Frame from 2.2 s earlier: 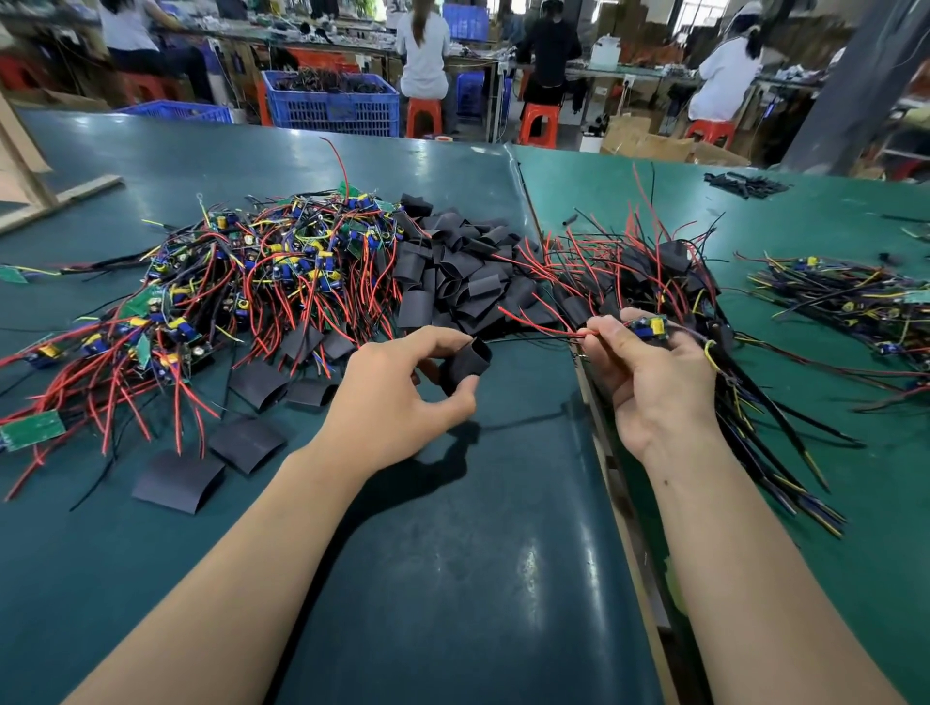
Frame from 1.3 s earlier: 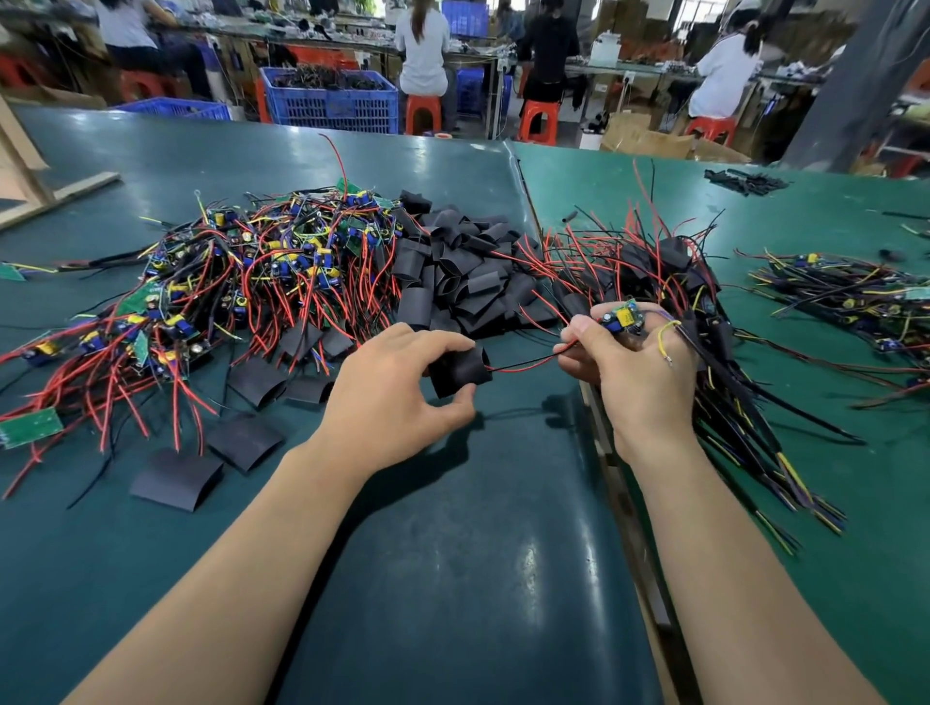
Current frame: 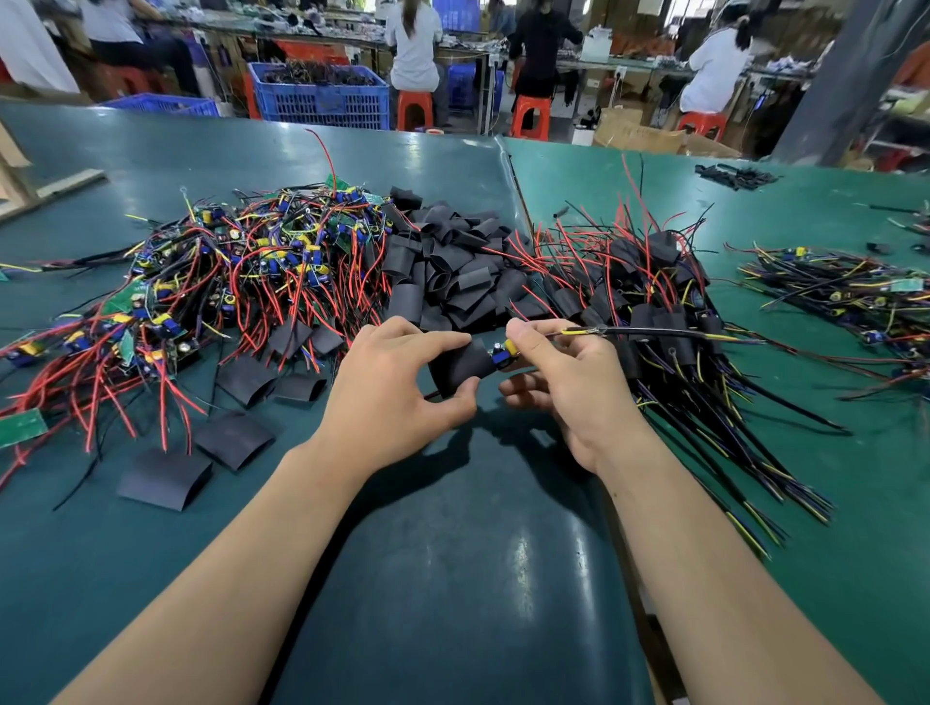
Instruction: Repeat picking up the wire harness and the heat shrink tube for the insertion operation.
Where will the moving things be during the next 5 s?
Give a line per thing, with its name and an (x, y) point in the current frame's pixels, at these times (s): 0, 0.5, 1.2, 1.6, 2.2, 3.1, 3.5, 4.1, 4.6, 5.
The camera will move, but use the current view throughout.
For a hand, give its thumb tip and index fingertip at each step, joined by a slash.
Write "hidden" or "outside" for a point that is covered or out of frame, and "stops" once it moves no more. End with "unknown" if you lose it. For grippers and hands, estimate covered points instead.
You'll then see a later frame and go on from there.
wire harness with small circuit board: (507, 349) (500, 347) (505, 342) (496, 345) (490, 349) (519, 333) (520, 337) (518, 342) (518, 331) (602, 287)
black heat shrink tube: (462, 365) (465, 362) (469, 361) (467, 356) (463, 366) (494, 339) (497, 344) (502, 355) (503, 340) (591, 284)
left hand: (475, 384)/(467, 338) (472, 379)/(469, 334) (476, 378)/(478, 340) (472, 367)/(472, 331) (479, 379)/(482, 330) (481, 366)/(467, 319) (478, 368)/(468, 323) (481, 376)/(483, 325) (489, 367)/(493, 313) (452, 337)/(459, 306)
right hand: (508, 322)/(512, 333) (501, 331)/(508, 332) (511, 326)/(521, 329) (503, 339)/(511, 336) (501, 334)/(489, 340) (530, 318)/(539, 322) (528, 320)/(529, 326) (530, 321)/(523, 331) (530, 313)/(516, 329) (586, 299)/(579, 317)

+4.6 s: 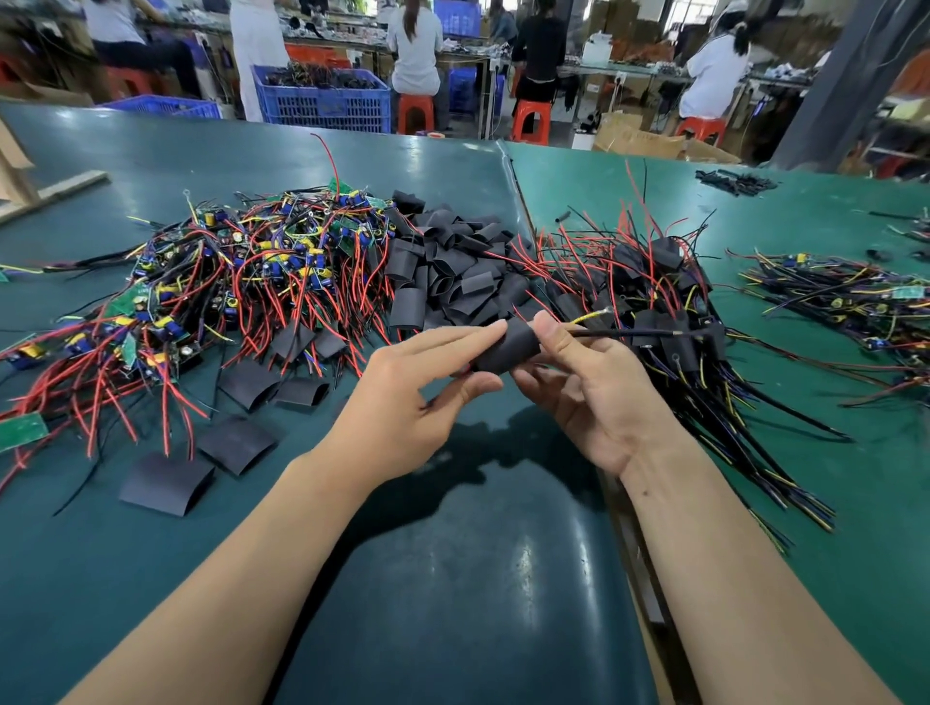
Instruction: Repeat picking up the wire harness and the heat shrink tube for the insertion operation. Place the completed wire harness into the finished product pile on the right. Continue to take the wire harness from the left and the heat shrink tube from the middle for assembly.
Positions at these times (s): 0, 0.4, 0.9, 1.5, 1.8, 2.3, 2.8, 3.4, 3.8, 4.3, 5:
wire harness with small circuit board: (523, 337) (606, 294) (608, 340) (603, 360) (590, 361) (601, 372) (601, 372) (601, 372) hidden hidden hidden
black heat shrink tube: (507, 346) (595, 291) (597, 338) (598, 357) (583, 356) (591, 362) (591, 362) (591, 362) hidden hidden hidden
wire harness with small circuit board: hidden hidden hidden hidden hidden hidden hidden (311, 308) (512, 350) (596, 298) (529, 353)
black heat shrink tube: (328, 345) (328, 345) (328, 345) (328, 345) (328, 345) (348, 346) (366, 347) (367, 354) (367, 354) (365, 355) (377, 341)
left hand: (493, 374)/(497, 319) (456, 343)/(464, 312) (458, 351)/(464, 330) (456, 350)/(463, 331) (457, 348)/(463, 331) (331, 342)/(313, 343) (351, 315)/(342, 359) (325, 285)/(333, 298) (512, 380)/(514, 392) (337, 367)/(351, 335) (385, 346)/(390, 319)
right hand: (535, 319)/(520, 336) (590, 305)/(583, 323) (578, 356)/(606, 309) (618, 332)/(608, 358) (614, 343)/(596, 341) (482, 359)/(485, 378) (485, 361)/(488, 379) (482, 366)/(482, 381) (494, 344)/(492, 339) (577, 297)/(565, 280) (515, 312)/(527, 334)

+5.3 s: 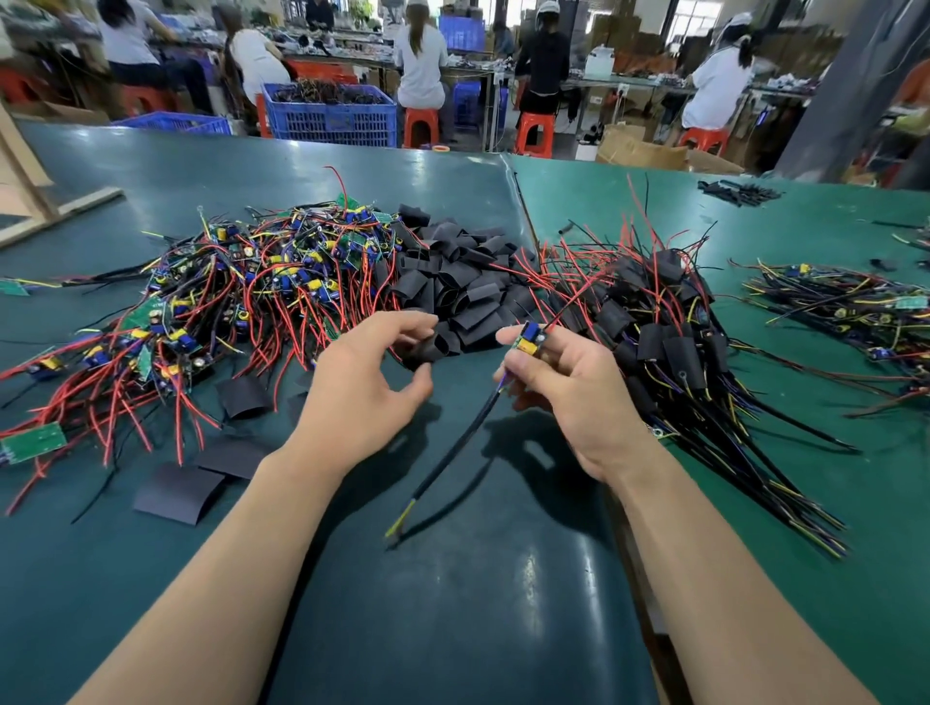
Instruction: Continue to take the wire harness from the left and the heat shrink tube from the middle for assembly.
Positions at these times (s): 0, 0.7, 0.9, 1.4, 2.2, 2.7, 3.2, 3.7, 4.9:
wire harness with small circuit board: (529, 340) (584, 312) (600, 325) (605, 338) (594, 344) (581, 345) (499, 368) stops
black heat shrink tube: (423, 350) (434, 356) (437, 358) (422, 348) (424, 346) (450, 367) (475, 377) (473, 372) (468, 370)
left hand: (421, 368)/(436, 322) (434, 371)/(441, 329) (436, 374)/(446, 332) (422, 363)/(425, 311) (426, 361)/(424, 306) (444, 384)/(458, 331) (473, 390)/(489, 337) (476, 386)/(483, 343) (471, 383)/(485, 338)
right hand: (504, 359)/(498, 340) (566, 295)/(554, 307) (603, 309)/(562, 300) (583, 313)/(573, 327) (571, 322)/(562, 333) (553, 322)/(551, 333) (507, 347)/(493, 349) (501, 350)/(506, 343) (503, 364)/(508, 347)

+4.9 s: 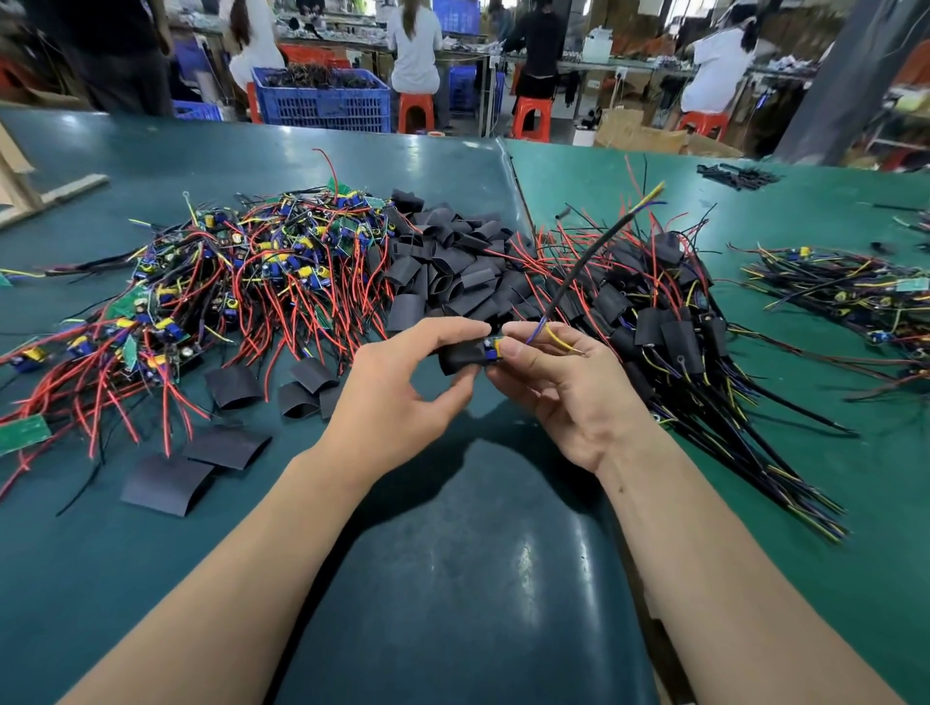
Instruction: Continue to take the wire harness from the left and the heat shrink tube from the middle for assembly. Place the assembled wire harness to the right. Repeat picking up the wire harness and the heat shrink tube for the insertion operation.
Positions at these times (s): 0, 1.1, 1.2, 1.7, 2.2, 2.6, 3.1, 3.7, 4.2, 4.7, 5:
wire harness with small circuit board: (491, 349) (500, 348) (501, 350) (487, 336) (496, 342) (501, 347) (617, 332) (612, 355) (612, 355) (612, 355) hidden
black heat shrink tube: (462, 355) (481, 353) (483, 357) (471, 351) (480, 349) (484, 351) (607, 328) (608, 342) stops
wire harness with small circuit board: hidden hidden hidden hidden hidden hidden hidden hidden (294, 309) (471, 377) (499, 306)
left hand: (465, 368)/(479, 323) (483, 380)/(471, 328) (487, 385)/(474, 329) (487, 380)/(476, 318) (480, 373)/(473, 324) (485, 359)/(471, 308) (457, 333)/(444, 319) (334, 325)/(316, 332) (297, 293)/(303, 273) (487, 377)/(516, 362) (478, 329)/(483, 381)
right hand: (498, 349)/(503, 332) (506, 346)/(504, 338) (506, 343)/(502, 337) (498, 308)/(469, 336) (498, 322)/(495, 334) (497, 341)/(502, 341) (612, 314)/(585, 335) (486, 339)/(467, 362) (508, 336)/(495, 349) (478, 382)/(461, 368) (552, 299)/(535, 298)

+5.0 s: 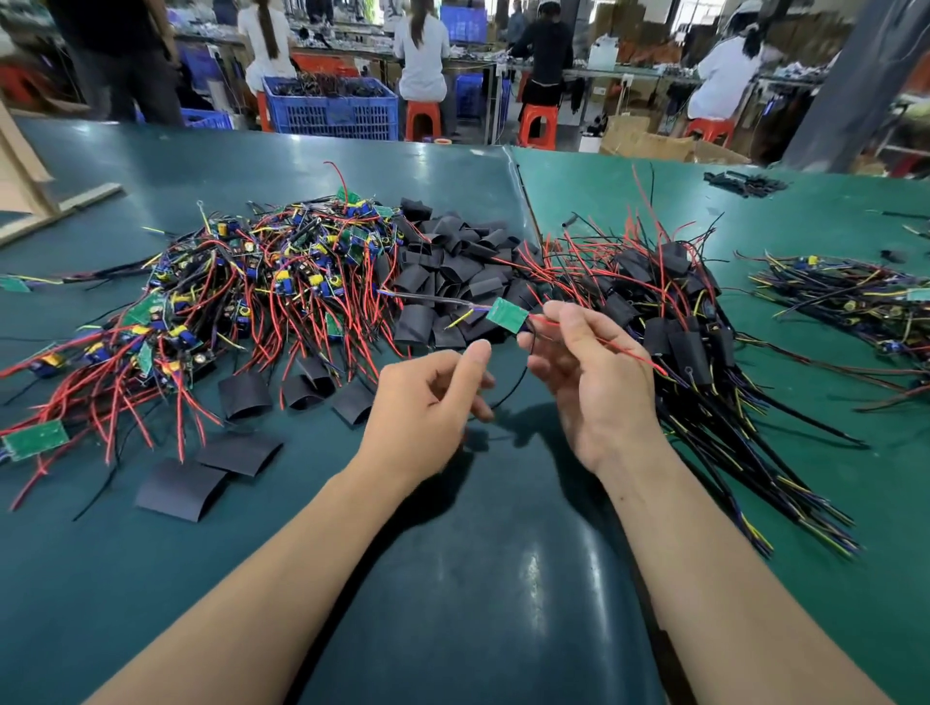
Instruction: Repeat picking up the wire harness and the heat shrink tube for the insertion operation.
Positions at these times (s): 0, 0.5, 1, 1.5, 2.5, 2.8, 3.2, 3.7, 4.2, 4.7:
wire harness with small circuit board: (507, 315) (454, 341) (493, 344) (557, 300) (631, 290) (624, 311) (642, 316) (645, 323) (643, 325) (551, 329)
black heat shrink tube: (414, 324) (414, 324) (414, 324) (425, 327) (433, 392) (434, 390) (453, 375) (464, 369) (471, 379) (460, 363)
left hand: (487, 339)/(491, 390) (449, 313)/(456, 333) (472, 342)/(485, 335) (457, 374)/(421, 332) (451, 400)/(447, 359) (451, 398)/(446, 357) (456, 387)/(459, 351) (464, 383)/(465, 335) (470, 393)/(476, 345) (463, 379)/(464, 336)
right hand: (560, 309)/(543, 308) (492, 368)/(479, 336) (493, 348)/(474, 360) (550, 321)/(524, 293) (575, 309)/(624, 282) (567, 310)/(608, 292) (591, 303)/(619, 295) (594, 311)/(620, 305) (595, 314)/(621, 309) (558, 310)/(530, 311)

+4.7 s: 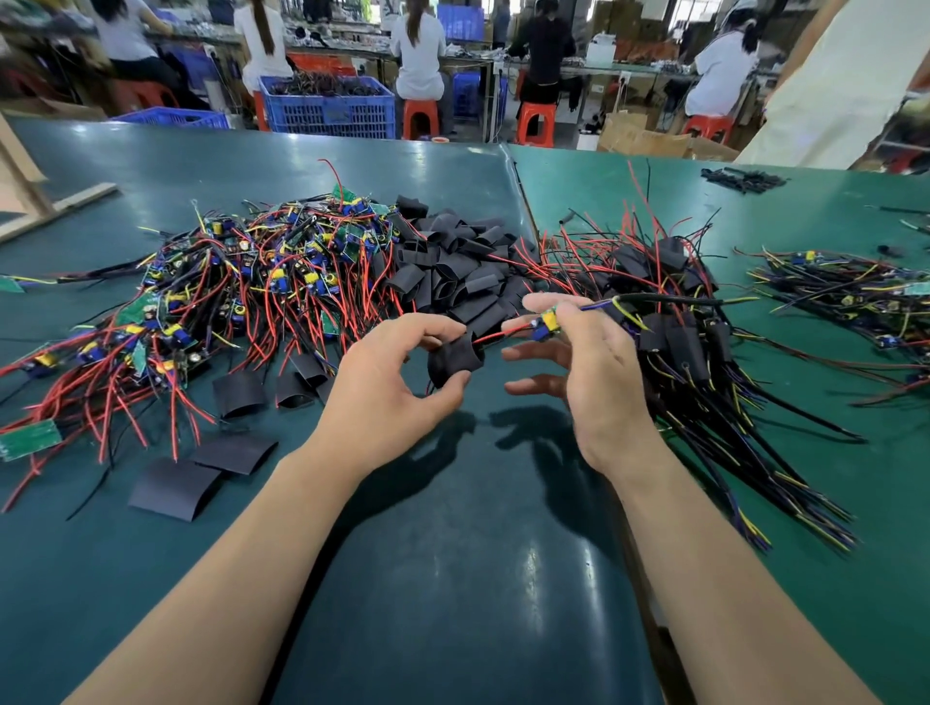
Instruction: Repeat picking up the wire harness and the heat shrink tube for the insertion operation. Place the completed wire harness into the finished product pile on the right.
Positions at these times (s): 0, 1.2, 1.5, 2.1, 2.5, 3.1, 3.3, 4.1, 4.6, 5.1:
wire harness with small circuit board: (546, 324) (509, 333) (499, 336) (498, 348) (503, 348) (502, 346) (504, 346) (638, 341) stops
black heat shrink tube: (455, 359) (467, 356) (461, 352) (467, 356) (470, 358) (473, 356) (476, 356) (628, 325) stops
left hand: (459, 376)/(459, 332) (473, 372)/(472, 326) (467, 366)/(470, 326) (474, 373)/(476, 328) (477, 372)/(476, 328) (484, 372)/(481, 322) (487, 372)/(486, 323) (427, 341)/(422, 339) (359, 348)/(351, 339) (357, 342)/(335, 313)
right hand: (553, 305)/(526, 306) (527, 319)/(513, 324) (515, 330)/(504, 326) (500, 343)/(495, 340) (509, 330)/(515, 337) (506, 328)/(499, 340) (487, 350)/(493, 364) (544, 302)/(506, 311) (551, 336)/(539, 330) (507, 352)/(496, 350)

